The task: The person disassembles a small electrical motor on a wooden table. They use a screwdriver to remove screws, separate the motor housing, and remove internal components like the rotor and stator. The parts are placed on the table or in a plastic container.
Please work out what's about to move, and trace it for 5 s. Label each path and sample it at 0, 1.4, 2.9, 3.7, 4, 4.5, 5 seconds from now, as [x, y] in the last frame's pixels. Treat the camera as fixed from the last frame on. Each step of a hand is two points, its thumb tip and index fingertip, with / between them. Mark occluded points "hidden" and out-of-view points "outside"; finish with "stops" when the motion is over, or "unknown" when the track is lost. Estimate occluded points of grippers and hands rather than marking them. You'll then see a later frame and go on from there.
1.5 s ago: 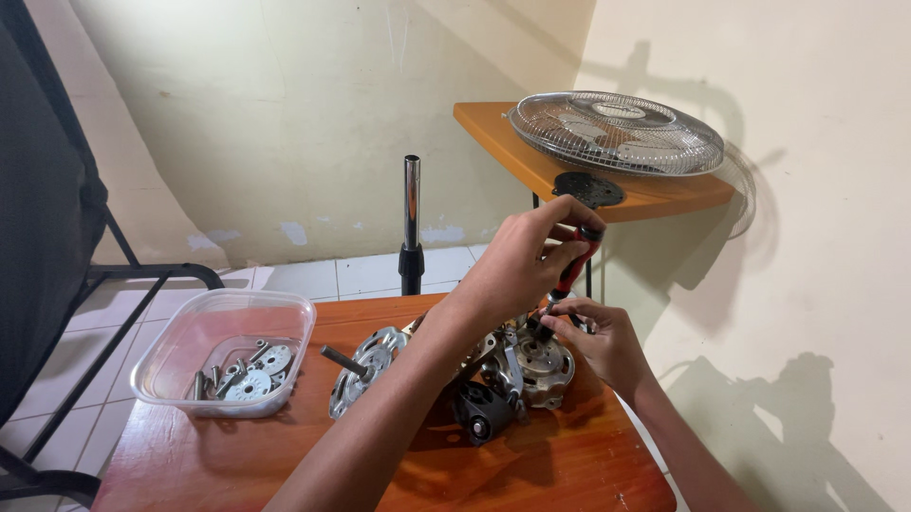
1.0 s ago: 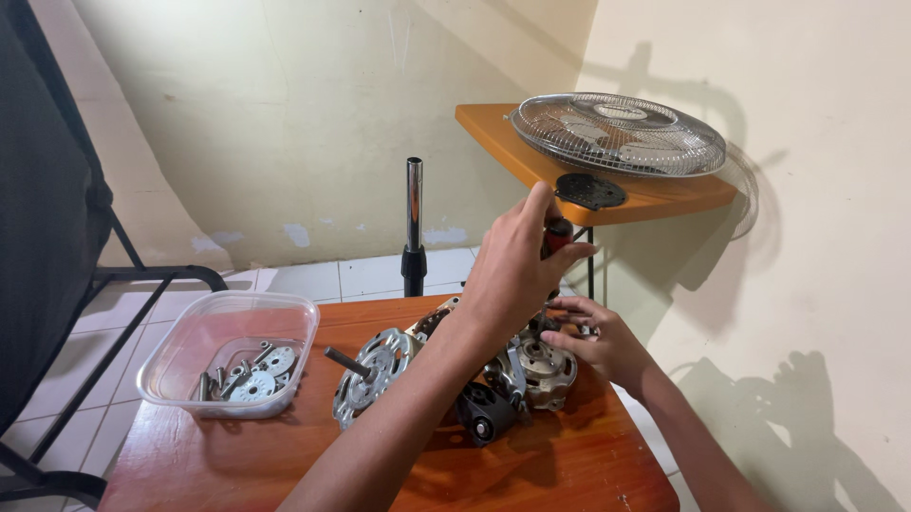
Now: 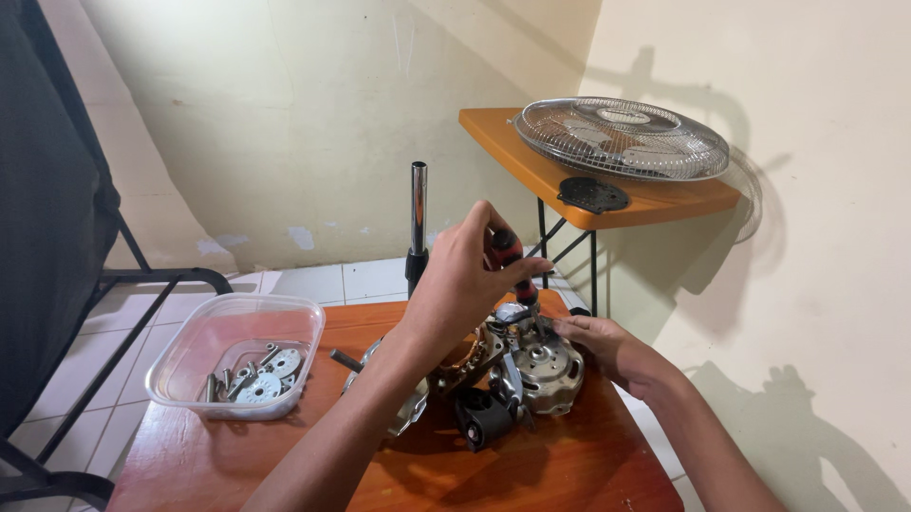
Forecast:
red and black screwdriver: [518, 277] [535, 268] [534, 266] [530, 274] [534, 266] [531, 272] [526, 270]
left hand: [542, 265]/[503, 251] [547, 243]/[539, 205] [549, 217]/[535, 201] [559, 239]/[504, 228] [546, 243]/[546, 209] [548, 253]/[536, 232] [548, 238]/[529, 227]
right hand: [556, 323]/[545, 335] [555, 323]/[550, 333] [557, 324]/[555, 338] [554, 330]/[556, 323] [554, 332]/[552, 315] stops

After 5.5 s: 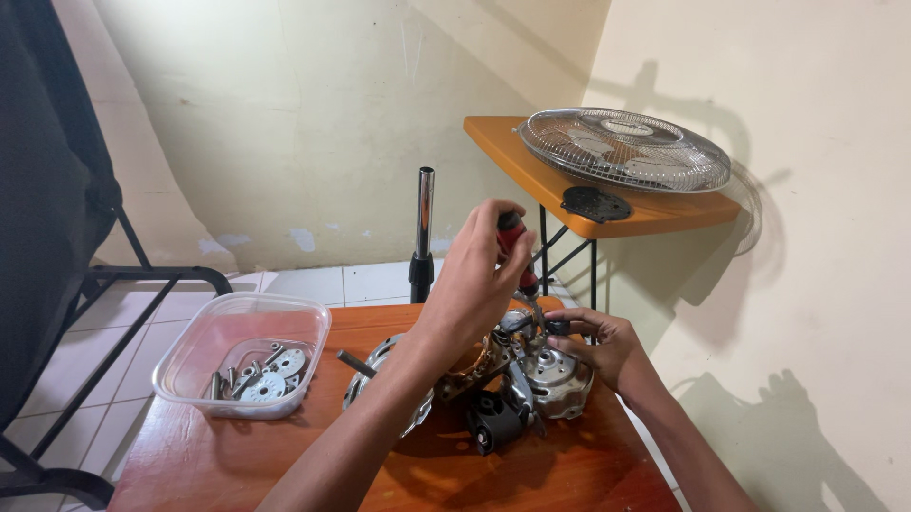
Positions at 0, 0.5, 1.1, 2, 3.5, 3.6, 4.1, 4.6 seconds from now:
red and black screwdriver: [521, 265] [514, 270] [506, 260] [484, 329] [466, 314] [465, 315] [471, 323] [468, 325]
silver motor housing with black bracket: [548, 380] [549, 381] [548, 382] [545, 387] [501, 359] [497, 359] [506, 359] [504, 356]
left hand: [535, 232]/[521, 217] [540, 265]/[522, 263] [530, 253]/[509, 258] [489, 383]/[470, 332] [487, 340]/[460, 326] [483, 336]/[458, 324] [494, 348]/[466, 337] [487, 350]/[460, 336]
right hand: [552, 343]/[548, 318] [556, 341]/[551, 320] [549, 343]/[550, 332] [549, 359]/[548, 335] [503, 357]/[503, 339] [498, 365]/[506, 347] [518, 366]/[491, 335] [498, 380]/[493, 317]

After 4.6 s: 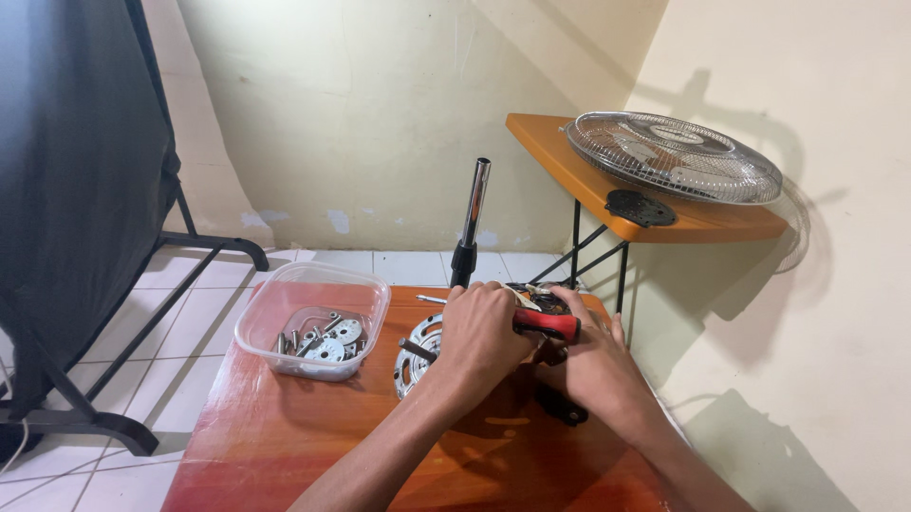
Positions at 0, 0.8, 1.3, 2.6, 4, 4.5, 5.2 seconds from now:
red and black screwdriver: [515, 317] [515, 316] [524, 333] [318, 247] [327, 253] [326, 252] [321, 249]
left hand: [532, 343]/[506, 327] [523, 337]/[508, 317] [529, 357]/[517, 325] [332, 257]/[327, 249] [346, 268]/[337, 261] [336, 270]/[334, 256] [332, 257]/[329, 244]
right hand: [537, 374]/[536, 312] [563, 379]/[559, 367] [601, 365]/[588, 349] [381, 294]/[375, 288] [370, 304]/[366, 297] [369, 311]/[364, 305] [382, 296]/[379, 291]

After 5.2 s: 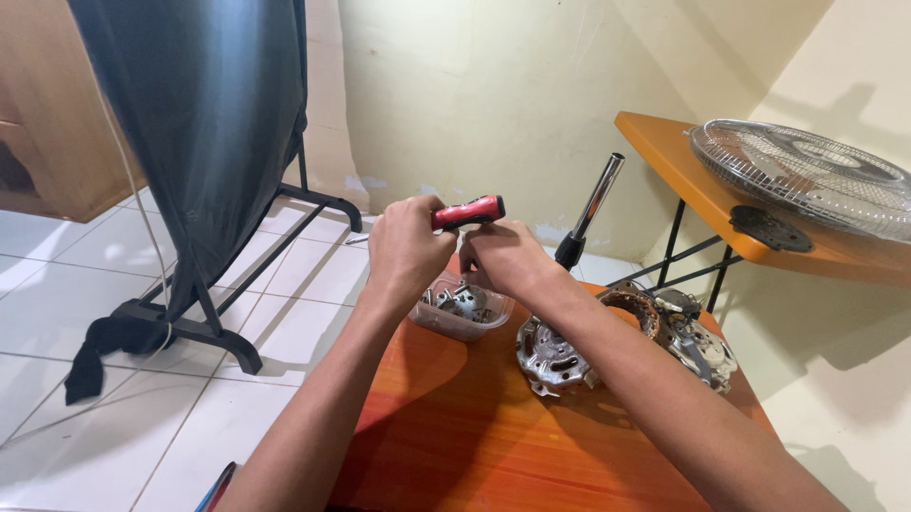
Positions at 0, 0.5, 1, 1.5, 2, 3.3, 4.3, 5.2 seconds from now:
red and black screwdriver: [436, 220] [464, 210] [596, 260] [601, 295] [581, 307] [483, 278] stops
silver motor housing with rotor shaft: [557, 354] [557, 354] [557, 354] [564, 369] [572, 355] [576, 346] [579, 297] [568, 301]
stator with copper windings: [626, 316] [626, 316] [626, 316] [626, 316] [644, 355] [666, 363] [669, 377] [687, 395]
silver motor housing with black bracket: [697, 354] [697, 354] [697, 354] [705, 367] [732, 356] [744, 356] [753, 378] [739, 376]
left hand: [444, 230]/[442, 217] [479, 218]/[466, 205] [579, 269]/[577, 257] [614, 352]/[565, 304] [593, 399]/[553, 295] [557, 423]/[573, 298] [598, 347]/[554, 255] [626, 438]/[658, 330]
right hand: [477, 276]/[474, 271] [537, 260]/[527, 248] [686, 323]/[680, 309] [664, 367]/[665, 342] [608, 399]/[619, 354] [655, 431]/[645, 392] [651, 437]/[687, 335] [715, 393]/[699, 341]

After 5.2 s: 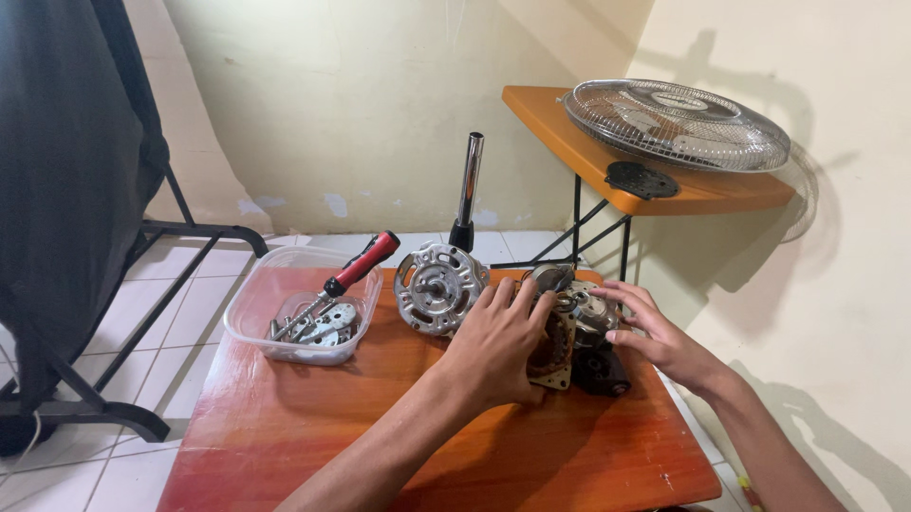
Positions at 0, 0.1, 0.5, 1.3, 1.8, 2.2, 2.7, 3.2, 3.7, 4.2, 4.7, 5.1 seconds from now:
stator with copper windings: [545, 351] [546, 352] [548, 352] [520, 386] [523, 377] [515, 333] [502, 331] [497, 335] [495, 331] [491, 327] [508, 347] [499, 358]
silver motor housing with black bracket: [594, 321] [593, 319] [588, 317] [593, 357] [587, 360] [584, 363] [597, 376] [617, 370] [609, 368] [605, 358] [594, 377] [592, 381]
left hand: [535, 399]/[543, 292] [537, 400]/[544, 293] [550, 404]/[552, 276] [507, 439]/[530, 325] [532, 452]/[507, 326] [518, 345]/[495, 322] [469, 319]/[490, 327] [461, 310]/[509, 339] [457, 316]/[506, 324] [455, 312]/[504, 318] [507, 404]/[476, 342] [499, 433]/[478, 340]
right hand: [609, 337]/[592, 292] [604, 343]/[592, 284] [576, 346]/[572, 278] [575, 389]/[576, 285] [580, 386]/[541, 288] [566, 381]/[554, 291] [588, 343]/[565, 290] [604, 329]/[566, 305] [610, 316]/[569, 292] [607, 343]/[576, 287] [599, 379]/[574, 295] [589, 376]/[583, 289]

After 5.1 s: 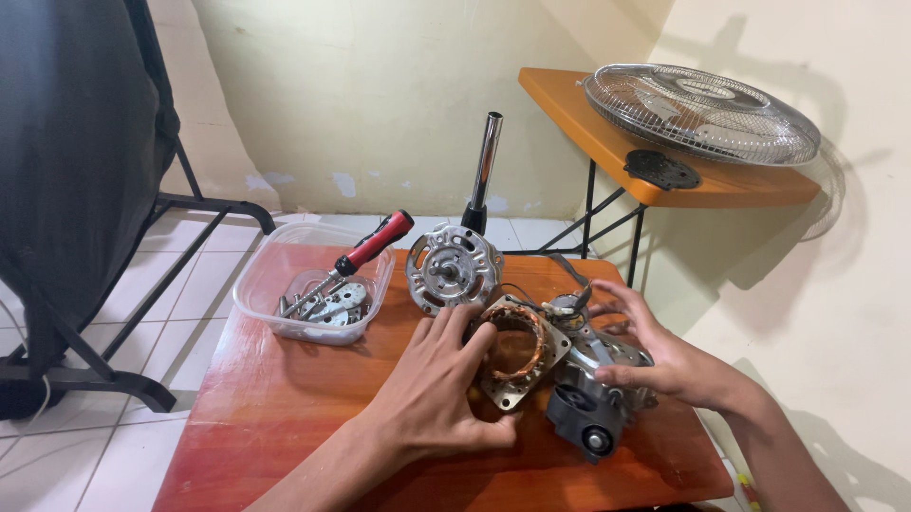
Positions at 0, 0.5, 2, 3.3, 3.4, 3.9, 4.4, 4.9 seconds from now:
stator with copper windings: [515, 351] [513, 360] [539, 358] [543, 361] [545, 361] [542, 363] [539, 364] [536, 371]
silver motor housing with black bracket: [605, 378] [610, 369] [621, 293] [635, 317] [630, 314] [635, 316] [623, 338] [613, 346]
left hand: [512, 427]/[493, 333] [511, 433]/[490, 336] [555, 293]/[545, 288] [556, 285]/[538, 276] [557, 287]/[545, 265] [563, 290]/[553, 282] [558, 290]/[556, 282] [560, 302]/[554, 294]
right hand: [603, 373]/[598, 285] [604, 329]/[593, 339] [622, 313]/[642, 248] [640, 328]/[665, 280] [643, 324]/[661, 280] [669, 314]/[653, 283] [619, 353]/[617, 322] [627, 352]/[623, 331]

